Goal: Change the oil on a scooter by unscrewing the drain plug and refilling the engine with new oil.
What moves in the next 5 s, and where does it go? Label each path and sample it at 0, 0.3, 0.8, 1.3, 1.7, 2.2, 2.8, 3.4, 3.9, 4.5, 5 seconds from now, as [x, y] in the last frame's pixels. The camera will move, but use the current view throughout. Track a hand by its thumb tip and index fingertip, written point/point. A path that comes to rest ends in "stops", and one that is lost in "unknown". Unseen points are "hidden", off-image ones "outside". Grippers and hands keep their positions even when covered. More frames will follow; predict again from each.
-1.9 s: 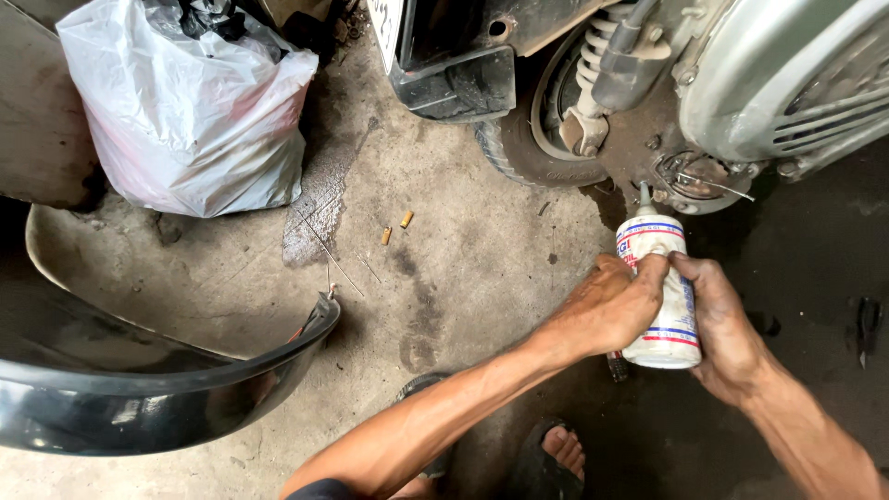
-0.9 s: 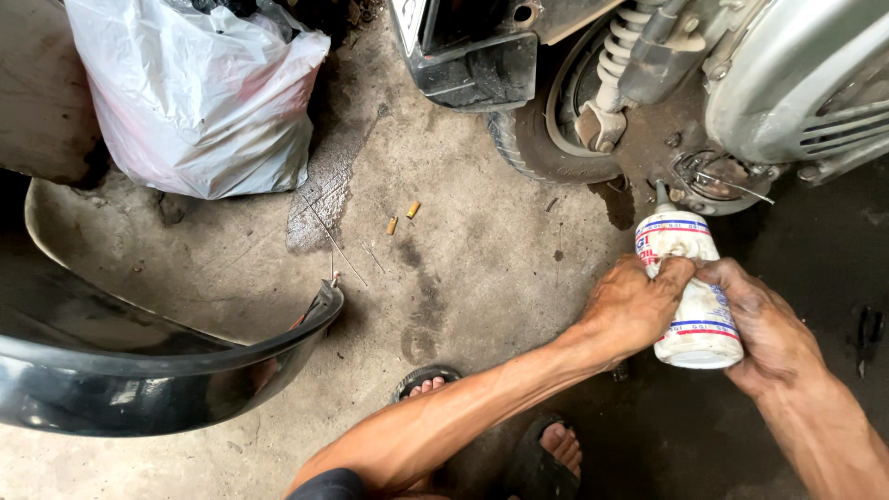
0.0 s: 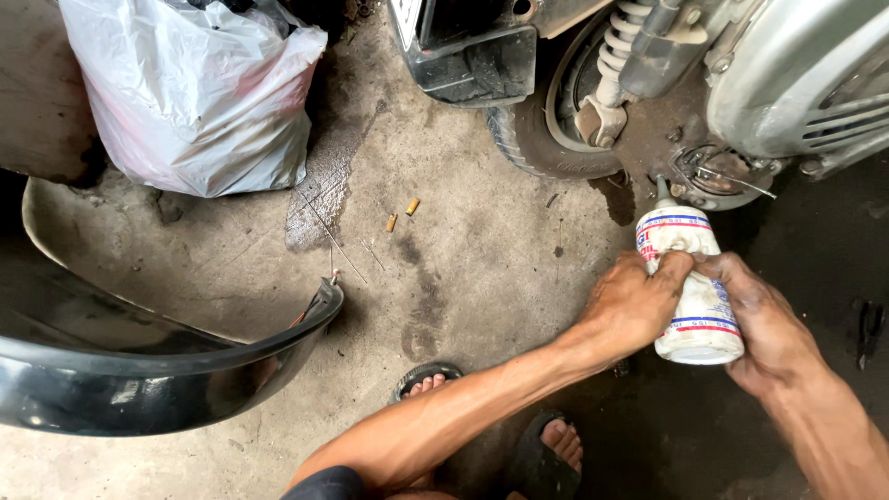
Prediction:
white oil bottle with red and blue stripes: [688, 283] [683, 285] [685, 285] [681, 281] [681, 281] [679, 282] [681, 282] [683, 282] [683, 282] [679, 284] [666, 284]
right hand: [700, 263]/[690, 268] [705, 258]/[664, 261] [704, 263]/[683, 264] [697, 261]/[685, 262] [696, 261]/[683, 261] [700, 259]/[697, 271] [692, 264]/[689, 271] [696, 267]/[689, 264] [695, 268]/[687, 259] [703, 251]/[653, 254] [681, 273]/[653, 274]

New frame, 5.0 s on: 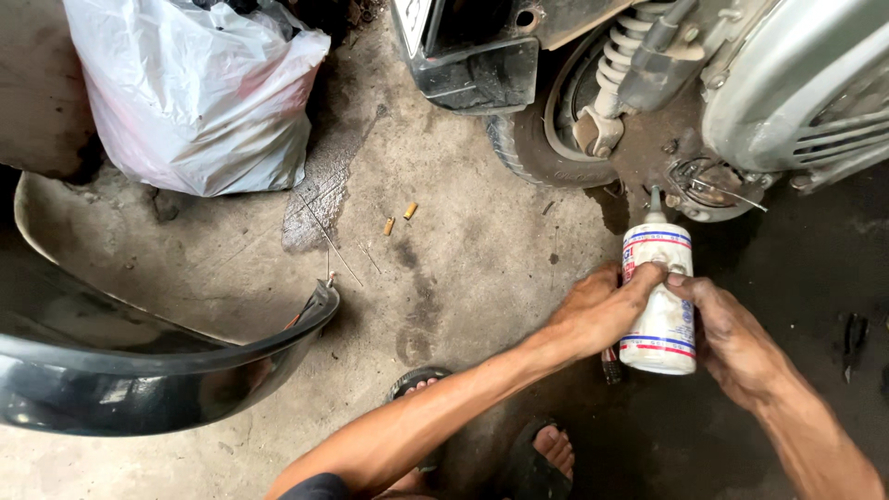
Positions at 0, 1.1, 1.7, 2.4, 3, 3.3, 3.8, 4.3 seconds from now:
left hand: [661, 264]/[648, 298] [665, 262]/[662, 284] [693, 263]/[668, 272] [699, 260]/[662, 268] [734, 281]/[669, 291] [742, 287]/[650, 298] [712, 261]/[641, 278] [659, 328]/[639, 289]
right hand: [672, 282]/[645, 283] [679, 275]/[668, 263] [668, 275]/[651, 278] [668, 259]/[643, 265] [683, 274]/[645, 277] [684, 266]/[640, 276] [690, 246]/[639, 259] [668, 261]/[638, 266]

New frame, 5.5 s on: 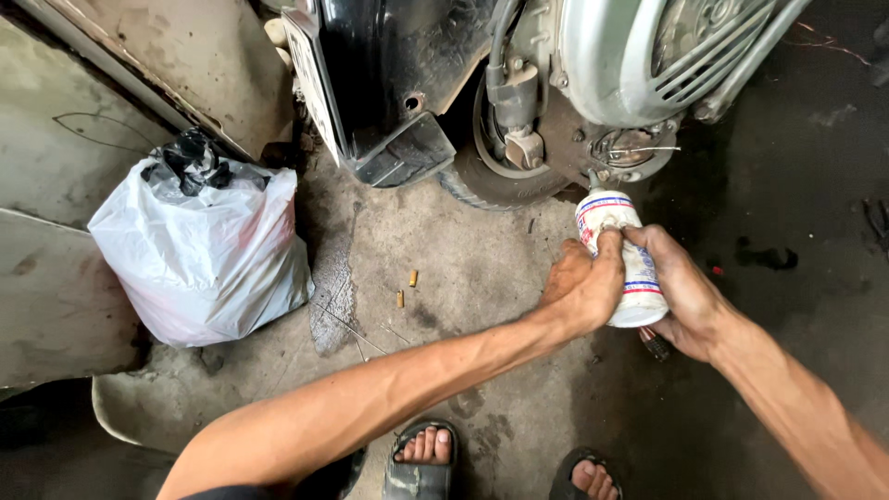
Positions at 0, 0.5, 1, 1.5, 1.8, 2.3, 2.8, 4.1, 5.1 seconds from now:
left hand: [622, 229]/[596, 261] [619, 215]/[597, 257] [620, 232]/[611, 269] [616, 233]/[610, 265] [615, 235]/[614, 269] [613, 233]/[608, 263] [608, 229]/[606, 270] [622, 235]/[623, 275] [622, 235]/[621, 273]
right hand: [629, 238]/[611, 261] [633, 222]/[603, 247] [629, 238]/[612, 253] [629, 237]/[616, 251] [627, 238]/[613, 255] [627, 240]/[626, 248] [632, 232]/[611, 249] [645, 242]/[631, 249] [646, 241]/[639, 243]

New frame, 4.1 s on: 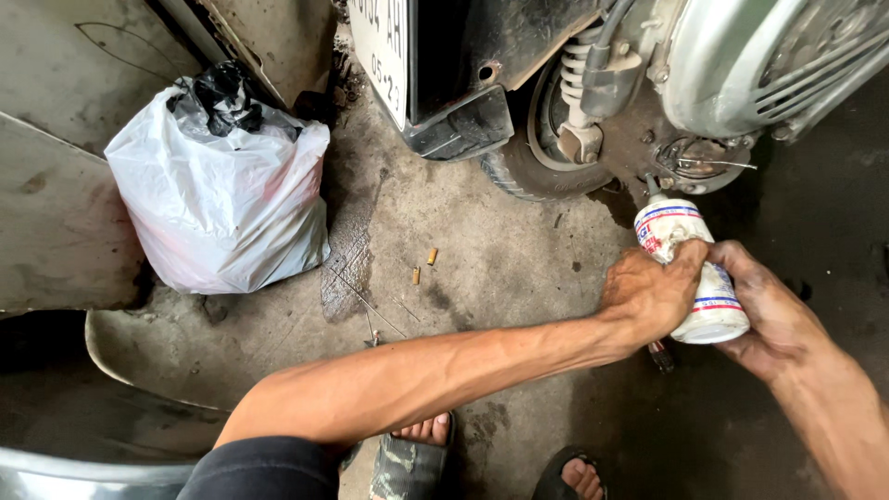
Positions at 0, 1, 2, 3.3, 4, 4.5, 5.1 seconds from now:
left hand: [697, 246]/[682, 287] [695, 246]/[680, 285] [695, 245]/[679, 284] [693, 241]/[679, 279] [682, 228]/[675, 276] [685, 229]/[645, 267] [689, 234]/[673, 281]
right hand: [700, 255]/[682, 260] [699, 254]/[690, 255] [701, 254]/[686, 252] [701, 252]/[682, 249] [714, 238]/[685, 244] [703, 234]/[654, 247] [703, 256]/[683, 250]

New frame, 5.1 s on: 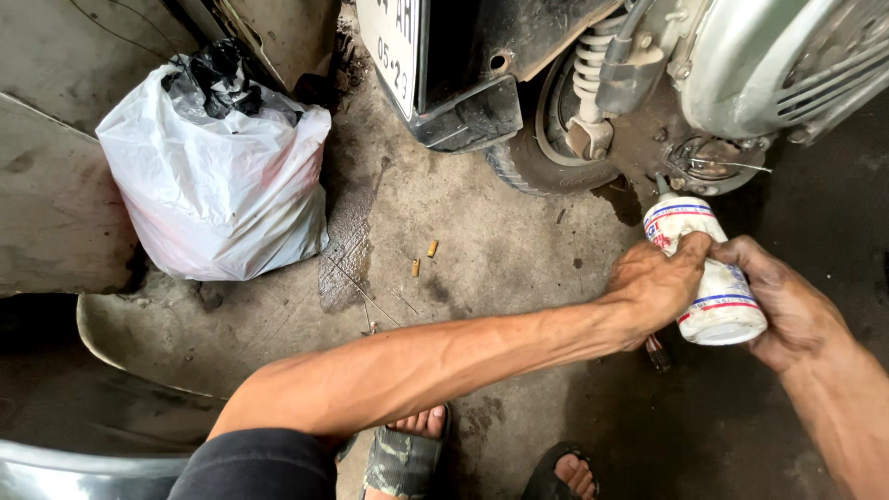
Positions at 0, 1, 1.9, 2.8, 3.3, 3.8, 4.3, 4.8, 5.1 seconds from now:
white oil bottle with red and blue stripes: [700, 267] [698, 270] [721, 262] [721, 268] [726, 254] [733, 245] [710, 245] [711, 255] [709, 261]
left hand: [703, 235]/[682, 282] [697, 245]/[688, 275] [710, 234]/[692, 273] [704, 226]/[680, 271] [687, 214]/[684, 269] [747, 196]/[761, 225] [700, 172]/[729, 232] [705, 251]/[747, 230] [707, 252]/[745, 242]
right hand: [713, 257]/[691, 250] [710, 259]/[693, 249] [731, 242]/[713, 246] [740, 234]/[699, 247] [739, 283]/[759, 288] [729, 272]/[783, 260] [683, 317]/[733, 224] [687, 287]/[769, 249] [713, 312]/[750, 257]

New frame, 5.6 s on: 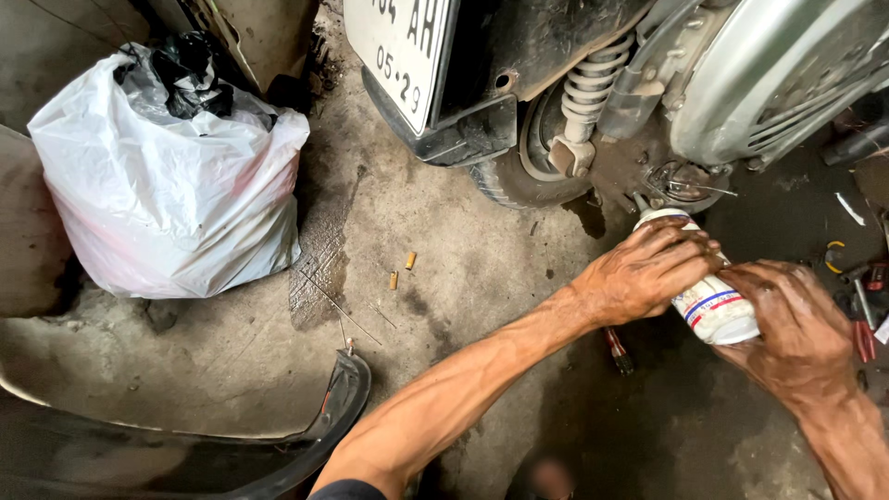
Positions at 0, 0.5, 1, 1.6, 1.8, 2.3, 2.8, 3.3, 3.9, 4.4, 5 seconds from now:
white oil bottle with red and blue stripes: [694, 274] [696, 272] [704, 272] [715, 279] [708, 275] [688, 281] [698, 276] [693, 275] [697, 273] [695, 277] [702, 273]
left hand: [670, 276]/[717, 259] [678, 265]/[719, 254] [710, 271]/[731, 247] [739, 289]/[745, 251] [725, 280]/[743, 251] [650, 297]/[720, 260] [685, 289]/[706, 263] [704, 270]/[719, 257] [707, 268]/[730, 248] [693, 285]/[728, 253] [716, 269]/[719, 261]
right hand: [704, 317]/[728, 274] [706, 305]/[729, 270] [688, 304]/[747, 268] [700, 315]/[758, 274] [697, 313]/[755, 271] [672, 311]/[737, 279] [680, 301]/[737, 272] [679, 309]/[746, 268] [692, 307]/[747, 259] [673, 315]/[737, 265] [693, 302]/[742, 270]

